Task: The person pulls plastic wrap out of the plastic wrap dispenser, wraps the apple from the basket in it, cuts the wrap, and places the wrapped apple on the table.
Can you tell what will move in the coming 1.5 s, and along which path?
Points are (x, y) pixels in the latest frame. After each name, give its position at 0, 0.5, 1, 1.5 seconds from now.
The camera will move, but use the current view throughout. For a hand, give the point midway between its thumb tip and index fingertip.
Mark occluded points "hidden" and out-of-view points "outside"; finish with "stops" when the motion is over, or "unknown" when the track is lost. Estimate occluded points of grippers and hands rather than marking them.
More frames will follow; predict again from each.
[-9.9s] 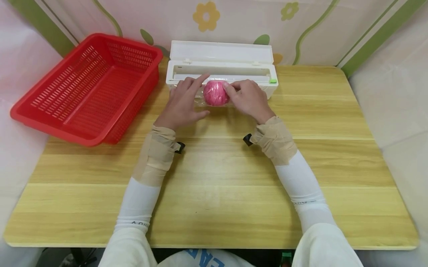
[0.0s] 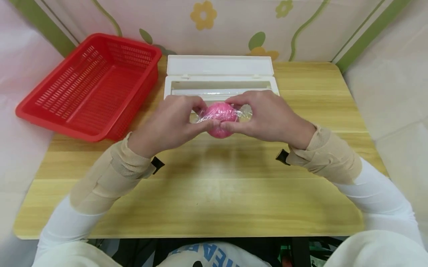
pink apple: (220, 120) (219, 131) (217, 128) (217, 118)
left hand: (214, 119) (213, 131) (211, 126) (213, 114)
right hand: (222, 116) (221, 128) (219, 124) (215, 113)

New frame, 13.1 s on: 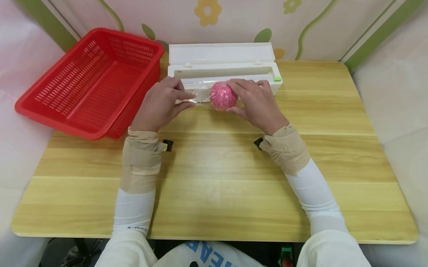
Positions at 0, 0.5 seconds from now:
left hand: (193, 99) (203, 93)

